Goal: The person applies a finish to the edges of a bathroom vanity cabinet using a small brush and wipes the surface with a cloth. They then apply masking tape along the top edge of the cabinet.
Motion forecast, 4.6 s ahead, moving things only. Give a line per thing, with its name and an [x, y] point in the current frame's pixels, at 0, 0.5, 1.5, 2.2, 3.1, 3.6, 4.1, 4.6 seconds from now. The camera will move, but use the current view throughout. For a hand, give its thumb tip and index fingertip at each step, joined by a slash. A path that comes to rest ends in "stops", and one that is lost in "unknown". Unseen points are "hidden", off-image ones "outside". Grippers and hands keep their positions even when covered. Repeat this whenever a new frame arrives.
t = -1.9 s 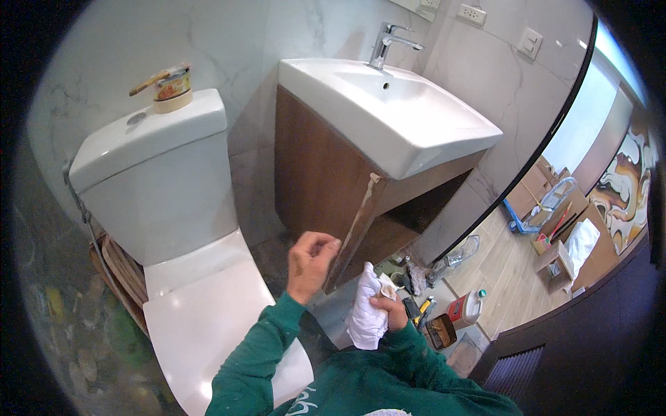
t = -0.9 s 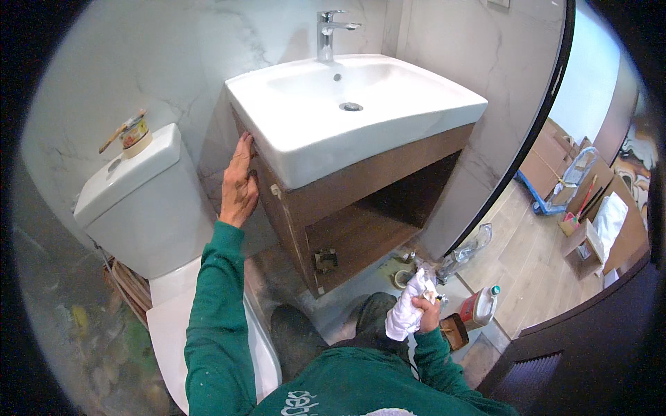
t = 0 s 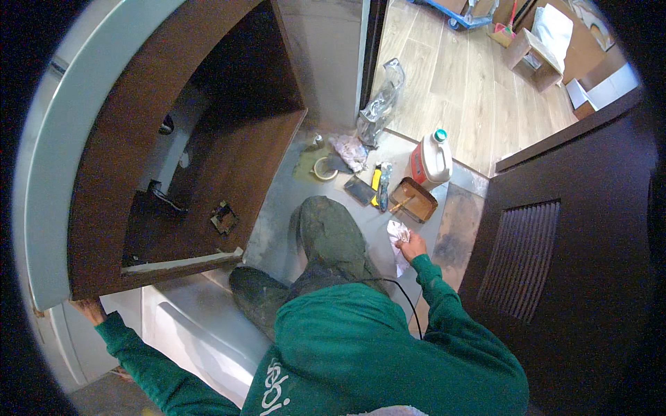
white cloth rag: [399, 243] [385, 239] [368, 255] stops
roll of beige masking tape: [326, 167] [326, 167] [323, 170] [237, 240] [159, 343] [161, 344] [181, 352] [215, 372]
left hand: [80, 275]/[73, 269] [82, 279]/[75, 272] [179, 346]/[178, 340] [165, 325]/[160, 315] [157, 321]/[155, 312] [153, 320]/[152, 316] [117, 341]/[115, 337] [110, 343]/[102, 337]
right hand: [396, 242]/[404, 233] [383, 238]/[390, 229] [325, 185]/[326, 183] [262, 244]/[264, 232] [195, 337]/[183, 327] [196, 337]/[189, 326] [232, 307]/[233, 288] [306, 285]/[306, 272]

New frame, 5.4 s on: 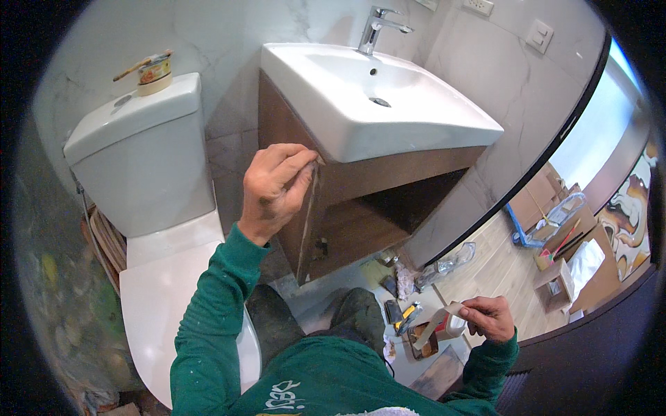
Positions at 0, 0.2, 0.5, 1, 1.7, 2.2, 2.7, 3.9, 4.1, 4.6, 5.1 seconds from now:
roll of beige masking tape: [465, 313] [463, 309] [456, 303] [453, 298] [449, 301] [415, 316] [456, 287] [449, 323] [479, 333] [517, 324] [429, 290]
small torn piece of masking tape: [318, 159] [317, 165] [312, 176] [310, 186] stops
left hand: [306, 165]/[310, 153] [304, 174]/[307, 164] [294, 190]/[297, 180] [277, 190]/[283, 186] [341, 225]/[327, 171] [381, 329]/[394, 266] [304, 325]/[314, 302] [207, 130]/[211, 124] [260, 132]/[262, 130] [278, 142]/[280, 140] [236, 96]/[240, 95]
right hand: [463, 310]/[461, 311] [460, 307]/[457, 306] [454, 301]/[451, 302] [451, 297]/[450, 298] [445, 303]/[445, 299] [420, 319]/[415, 311] [457, 289]/[453, 285] [444, 335]/[436, 299] [477, 352]/[468, 320] [514, 344]/[507, 312] [430, 320]/[427, 269]

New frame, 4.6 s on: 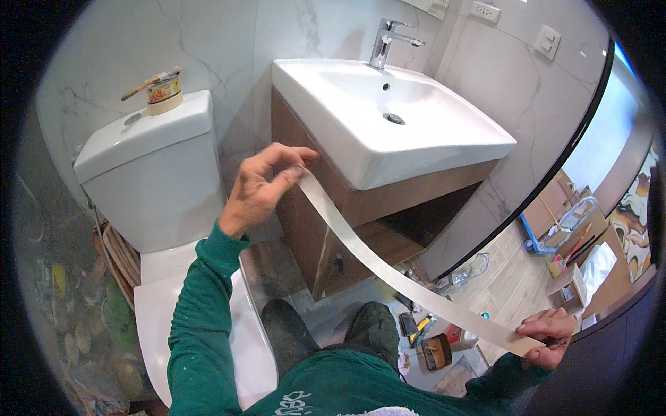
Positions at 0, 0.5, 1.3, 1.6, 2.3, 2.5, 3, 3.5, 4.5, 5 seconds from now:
roll of beige masking tape: [529, 345] [446, 312] [422, 337] [398, 327] [405, 333] [403, 338] [385, 330] [378, 319] [382, 314] [385, 317]
left hand: [295, 166]/[297, 164] [249, 115]/[252, 114] [263, 93]/[264, 91] [268, 92]/[267, 91] [268, 130]/[270, 132] [268, 129]/[269, 130] [269, 93]/[269, 93] [273, 90]/[271, 90] stops
right hand: [526, 360]/[520, 330] [446, 340]/[444, 291] [444, 380]/[413, 324] [432, 375]/[400, 316] [439, 376]/[412, 338] [437, 377]/[407, 338] [430, 380]/[405, 325] [410, 366]/[388, 310] [420, 362]/[397, 303] [417, 363]/[394, 303]

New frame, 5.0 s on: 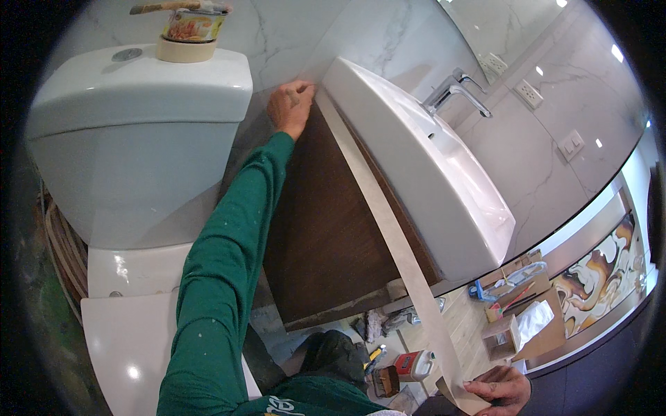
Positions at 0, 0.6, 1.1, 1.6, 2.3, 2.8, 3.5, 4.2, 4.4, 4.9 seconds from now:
roll of beige masking tape: [463, 395] [466, 394] [466, 392] [466, 391] [465, 390] [466, 388] [471, 388] stops
right hand: outside/[463, 382] outside/[466, 381] [479, 415]/[465, 378] [479, 415]/[465, 378] [477, 413]/[464, 379] [479, 412]/[465, 375] [483, 411]/[469, 375] stops

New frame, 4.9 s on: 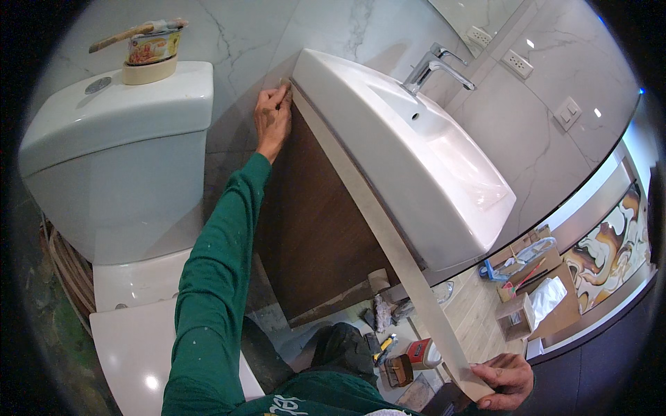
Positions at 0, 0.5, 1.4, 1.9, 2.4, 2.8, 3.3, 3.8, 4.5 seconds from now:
roll of beige masking tape: [468, 381] [464, 380] [467, 368] [462, 366] [475, 364] [473, 369] [475, 380] stops
left hand: [290, 91]/[288, 84] [288, 91]/[284, 82] [273, 89]/[278, 76] [274, 87]/[278, 79] [272, 82]/[274, 78] [262, 78]/[266, 71] [278, 80]/[279, 70] stops
right hand: [479, 406]/[469, 367] [473, 404]/[462, 369] [474, 392]/[463, 359] [471, 390]/[457, 359] [476, 389]/[467, 351] [473, 392]/[466, 358] [476, 401]/[469, 366] stops

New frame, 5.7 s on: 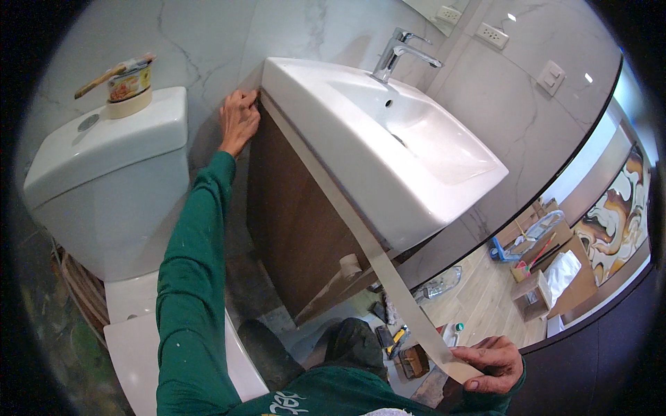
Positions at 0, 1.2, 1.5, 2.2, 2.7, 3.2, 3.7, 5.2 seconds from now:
roll of beige masking tape: [460, 366] [452, 380] [449, 381] outside outside [310, 415] [411, 376] [393, 404]
left hand: [250, 105]/[255, 92] [263, 106]/[261, 91] [266, 117]/[265, 98] [260, 110]/[262, 104] [250, 89]/[260, 91] [247, 91]/[260, 93] [249, 96]/[257, 93] [252, 107]/[253, 100]
right hand: [465, 388]/[453, 351] [462, 402]/[447, 364] [460, 402]/[443, 365] outside outside outside/[300, 415] [426, 393]/[408, 363] outside/[384, 391]

